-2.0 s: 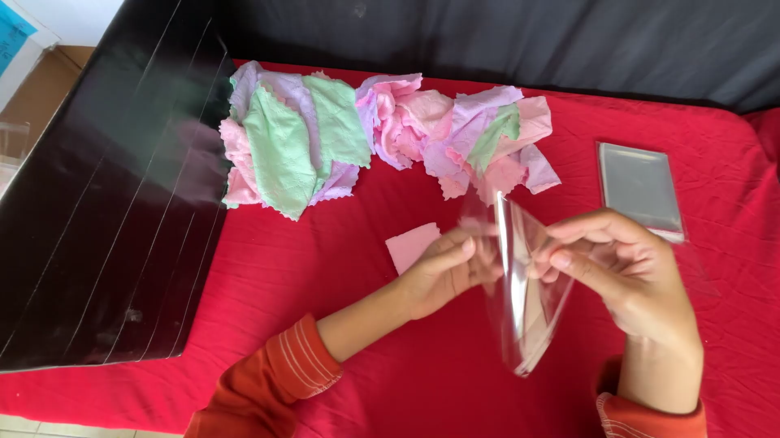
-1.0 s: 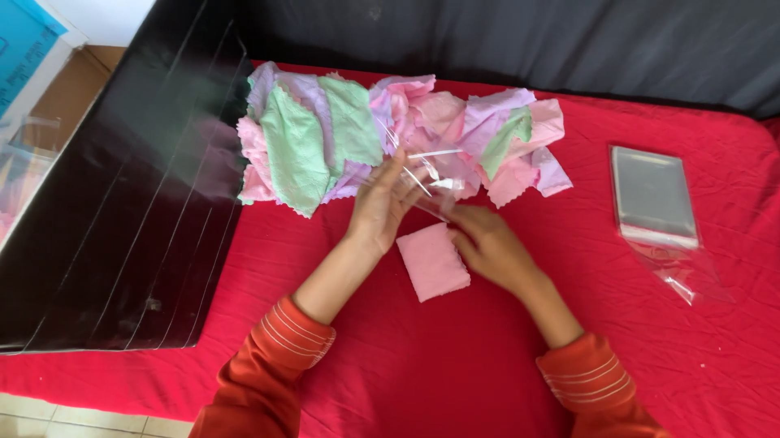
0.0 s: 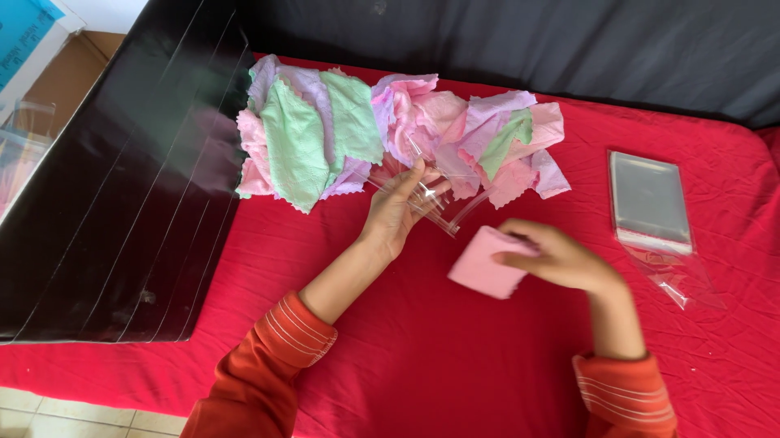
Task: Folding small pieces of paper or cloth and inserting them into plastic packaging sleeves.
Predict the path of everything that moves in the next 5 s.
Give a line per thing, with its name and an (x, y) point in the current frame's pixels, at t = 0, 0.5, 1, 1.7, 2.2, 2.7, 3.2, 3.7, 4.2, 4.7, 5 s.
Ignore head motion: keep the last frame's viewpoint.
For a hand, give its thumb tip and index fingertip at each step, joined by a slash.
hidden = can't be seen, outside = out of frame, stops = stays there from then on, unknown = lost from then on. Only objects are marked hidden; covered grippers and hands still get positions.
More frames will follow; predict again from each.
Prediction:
clear plastic sleeve: (427, 189) (436, 192) (443, 191) (473, 166) (464, 161) (470, 184) (474, 187) (480, 178) (477, 171) (497, 157) (500, 152)
folded pink cloth: (491, 262) (515, 260) (522, 241) (549, 234) (541, 254) (541, 243) (557, 236) (557, 232) (553, 228) (530, 231) (522, 237)
left hand: (420, 161)/(428, 171) (443, 174)/(451, 182) (457, 184)/(471, 196) (494, 243)/(497, 182) (475, 207)/(499, 206) (481, 214)/(506, 219) (502, 255)/(495, 232) (486, 229)/(482, 210) (506, 259)/(490, 216) (481, 226)/(456, 191) (478, 219)/(466, 198)
right hand: (502, 263)/(492, 249) (518, 248)/(518, 253) (524, 233)/(525, 228) (558, 215)/(561, 218) (547, 234)/(538, 217) (550, 229)/(542, 209) (561, 215)/(562, 214) (563, 211)/(564, 204) (559, 206)/(563, 202) (527, 224)/(557, 165) (516, 221)/(532, 198)

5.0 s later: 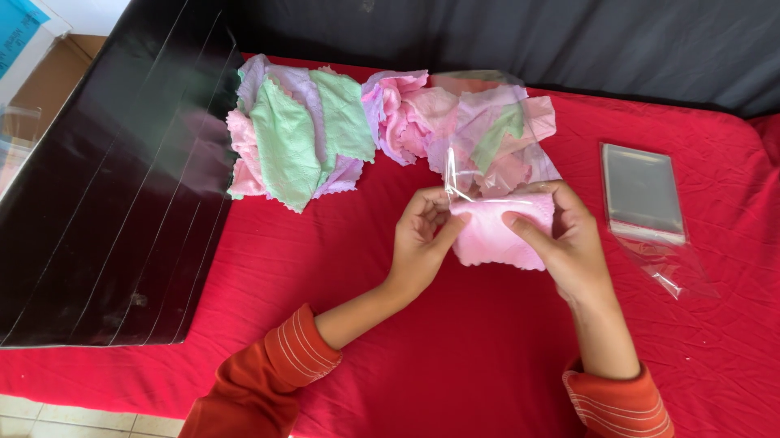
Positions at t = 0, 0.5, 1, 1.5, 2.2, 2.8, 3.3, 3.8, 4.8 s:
clear plastic sleeve: (487, 146) (465, 226) (463, 228) (463, 229) (478, 221) (470, 215) (464, 214) (462, 224) (457, 231)
folded pink cloth: (501, 231) (469, 287) (468, 292) (464, 292) (460, 285) (465, 267) (461, 263) (462, 261) (458, 251)
left hand: (468, 215)/(455, 193) (443, 270)/(441, 252) (444, 274)/(442, 257) (448, 273)/(446, 256) (444, 261)/(447, 247) (448, 263)/(444, 232) (441, 256)/(439, 236) (444, 266)/(439, 242) (441, 259)/(436, 247)
right hand: (506, 215)/(521, 192) (480, 268)/(485, 252) (476, 265)/(475, 262) (468, 259)/(465, 260) (463, 271)/(471, 270) (481, 261)/(483, 235) (483, 263)/(484, 245) (484, 262)/(485, 248) (473, 272)/(478, 250)

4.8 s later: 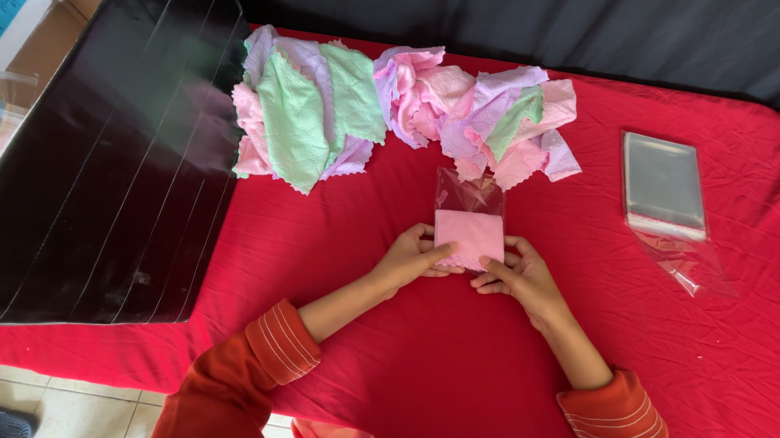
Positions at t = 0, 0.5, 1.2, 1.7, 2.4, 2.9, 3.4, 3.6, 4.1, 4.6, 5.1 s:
clear plastic sleeve: (469, 219) (470, 222) (473, 229) (477, 236) (483, 242) (487, 245) (490, 252) (488, 250) (490, 252) (489, 255) (470, 261)
folded pink cloth: (469, 240) (470, 236) (470, 236) (476, 236) (483, 235) (487, 236) (492, 235) (490, 233) (493, 235) (491, 235) (477, 239)
left hand: (452, 248)/(446, 235) (455, 252)/(446, 236) (456, 264)/(449, 244) (459, 279)/(453, 254) (461, 288)/(458, 263) (463, 294)/(462, 269) (467, 300)/(466, 274) (467, 299)/(466, 273) (465, 304)/(467, 279) (469, 289)/(465, 278) (450, 282)/(430, 225)
right hand: (484, 262)/(490, 240) (482, 271)/(508, 222) (472, 271)/(502, 220) (473, 258)/(494, 219) (478, 261)/(491, 249) (485, 261)/(488, 255) (492, 256)/(488, 259) (493, 253)/(489, 255) (515, 257)/(508, 259) (497, 265)/(489, 257) (470, 305)/(482, 246)

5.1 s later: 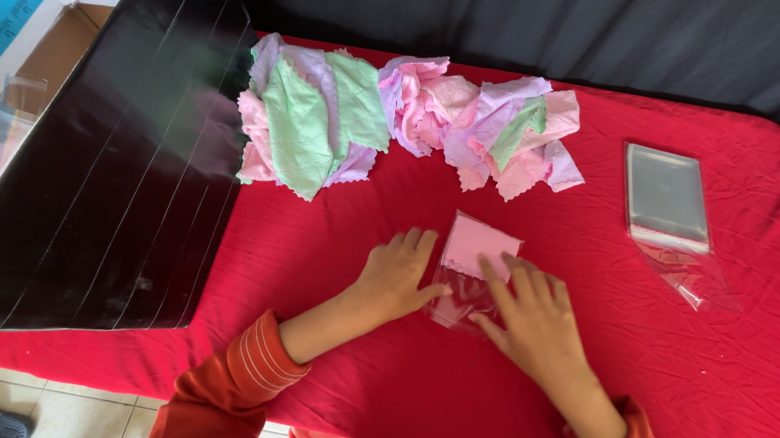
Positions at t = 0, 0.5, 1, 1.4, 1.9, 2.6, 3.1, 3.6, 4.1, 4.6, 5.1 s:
clear plastic sleeve: (473, 270) (478, 260) (471, 267) (463, 285) (455, 284) (455, 286) (460, 285) (454, 273) (527, 232) (495, 281) (491, 286)
folded pink cloth: (480, 248) (479, 241) (474, 244) (469, 261) (455, 253) (455, 255) (463, 260) (453, 248) (524, 217) (482, 260) (475, 264)
left hand: (452, 291)/(434, 234) (464, 293)/(471, 254) (465, 281)/(460, 260) (471, 268)/(475, 228) (450, 270)/(457, 231) (449, 274)/(457, 234) (449, 268)/(456, 227) (433, 251)/(430, 217) (434, 229)/(430, 208) (457, 269)/(475, 242) (468, 288)/(472, 240)
right hand: (472, 314)/(485, 256) (504, 291)/(496, 266) (500, 298)/(485, 273) (493, 259)/(489, 221) (456, 268)/(464, 225) (455, 271)/(461, 228) (493, 256)/(477, 224) (480, 267)/(487, 246) (522, 250)/(541, 257) (503, 254)/(489, 227) (475, 275)/(472, 235)

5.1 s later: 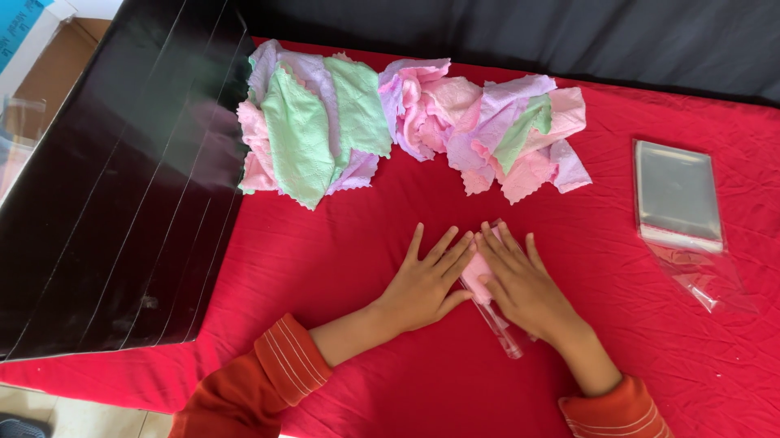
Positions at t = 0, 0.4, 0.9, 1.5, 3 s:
clear plastic sleeve: (496, 292) (498, 286) (500, 289) (502, 290) (540, 307)
folded pink cloth: (480, 270) (482, 263) (484, 265) (486, 268) (496, 307)
left hand: (473, 295)/(476, 246) (483, 333)/(495, 267) (478, 338)/(497, 281) (479, 339)/(494, 282) (490, 288)/(499, 261)
right hand: (480, 281)/(476, 240) (491, 269)/(484, 231) (491, 273)/(484, 232) (490, 272)/(483, 234) (485, 296)/(493, 245)

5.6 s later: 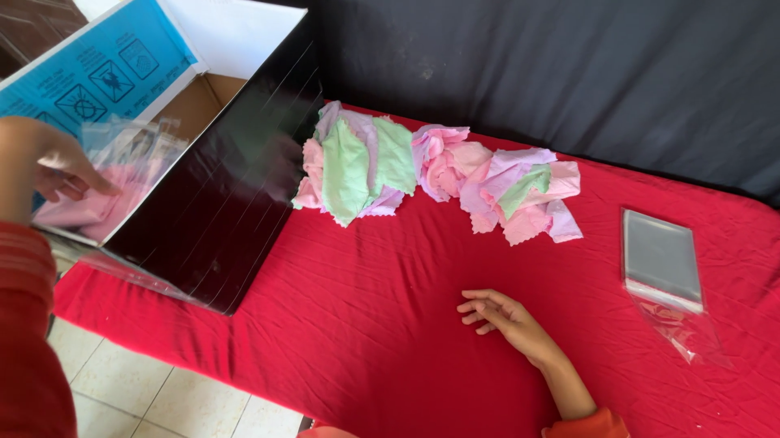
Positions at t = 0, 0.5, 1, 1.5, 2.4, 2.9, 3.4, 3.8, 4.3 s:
green cloth with pink reverse: (345, 172) (345, 172) (345, 160) (402, 169) (526, 282) (466, 250) (442, 291) (443, 298) (448, 306)
left hand: (119, 190)/(89, 188) (240, 98)/(263, 78) (343, 206)/(345, 206) (408, 154)/(398, 149) (432, 231)/(431, 237) (400, 255)/(395, 249) (367, 316)/(373, 313) (427, 296)/(436, 275) (417, 291)/(408, 249)
right hand: (479, 304)/(462, 295) (477, 304)/(460, 295) (474, 303)/(461, 293) (476, 300)/(461, 290) (604, 244)/(592, 230) (575, 300)/(554, 286) (538, 361)/(515, 341) (465, 303)/(462, 276) (493, 294)/(510, 269)

